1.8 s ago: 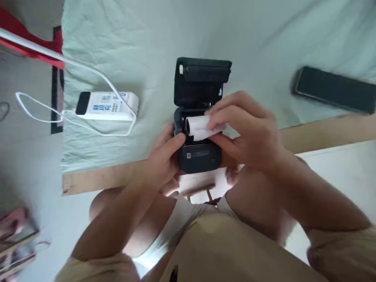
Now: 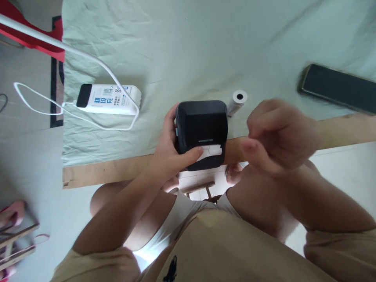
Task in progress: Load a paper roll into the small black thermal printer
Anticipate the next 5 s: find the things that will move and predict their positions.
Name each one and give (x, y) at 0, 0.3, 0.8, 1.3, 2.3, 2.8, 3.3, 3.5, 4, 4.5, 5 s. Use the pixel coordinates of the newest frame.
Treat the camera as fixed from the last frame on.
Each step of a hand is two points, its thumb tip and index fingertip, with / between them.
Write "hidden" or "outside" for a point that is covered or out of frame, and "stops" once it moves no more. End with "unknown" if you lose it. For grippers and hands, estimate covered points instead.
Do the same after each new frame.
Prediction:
thin paper roll with wide black core: (210, 151) (207, 154) (207, 150) (204, 153) (313, 63) (274, 86) stops
white paper roll with narrow core: (237, 103) (237, 103) (237, 103) (237, 103) (237, 103) (237, 103) (234, 102) (250, 93) (215, 118) (203, 126) (205, 126)
left hand: (206, 148)/(182, 106) (208, 142)/(190, 111) (180, 112)/(195, 117) (184, 110)/(190, 125) (187, 111)/(193, 127) (184, 114)/(194, 123) unknown
right hand: (236, 137)/(252, 145) (210, 133)/(247, 150) (214, 131)/(238, 152) (215, 145)/(246, 145) (284, 70)/(285, 65) (266, 92)/(291, 56) (227, 111)/(222, 90) (241, 107)/(246, 73) (222, 119)/(221, 126) (204, 145)/(204, 143) (207, 148)/(208, 146)

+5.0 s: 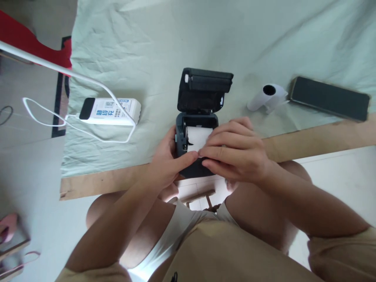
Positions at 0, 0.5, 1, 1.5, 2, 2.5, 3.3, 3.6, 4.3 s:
white paper roll with narrow core: (199, 137) (197, 137) (197, 139) (202, 144) (202, 162) (200, 161) (197, 154) (203, 141) (226, 131)
left hand: (202, 153)/(191, 129) (201, 151)/(188, 129) (199, 148)/(189, 130) (201, 161)/(190, 128) (200, 152)/(190, 127) (192, 139)/(189, 129) (177, 125)/(181, 136) (177, 122)/(190, 131) (190, 126)/(194, 132)
right hand: (202, 157)/(204, 155) (199, 155)/(205, 155) (208, 152)/(206, 156) (224, 130)/(238, 81) (209, 144)/(202, 116) (205, 141)/(196, 115) (210, 148)/(212, 122) (243, 118)/(243, 109) (225, 139)/(223, 107)

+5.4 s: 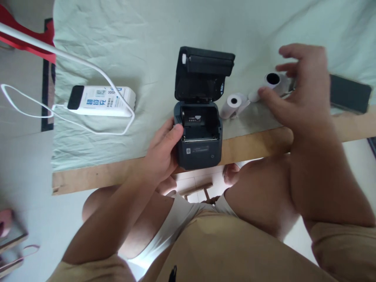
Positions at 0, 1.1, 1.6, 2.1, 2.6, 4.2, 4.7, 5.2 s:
thin paper roll with wide black core: (266, 87) (224, 120) (200, 127) (198, 128) (204, 146) (203, 137) (202, 131) (308, 71)
left hand: (186, 116)/(193, 121) (187, 117)/(192, 126) (187, 118)/(191, 125) (199, 143)/(184, 107) (201, 148)/(187, 111) (170, 109)/(187, 119) (176, 110)/(195, 122) unknown
right hand: (260, 94)/(276, 50) (224, 131)/(230, 98) (212, 123)/(208, 134) (204, 153)/(204, 149) (249, 121)/(245, 110) (224, 124)/(246, 133) (209, 124)/(207, 120) (284, 83)/(286, 58)

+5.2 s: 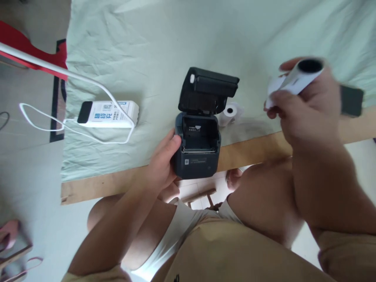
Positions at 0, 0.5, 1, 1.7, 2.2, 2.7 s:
thin paper roll with wide black core: (295, 81) (264, 96) stops
white paper roll with narrow core: (228, 114) (228, 114) (240, 108) (202, 136) (199, 142) (201, 158)
right hand: (275, 92)/(275, 71) (251, 109)/(269, 67) (225, 119)/(236, 88) (209, 135)/(207, 144) (215, 144)/(216, 132) (223, 145)/(223, 111)

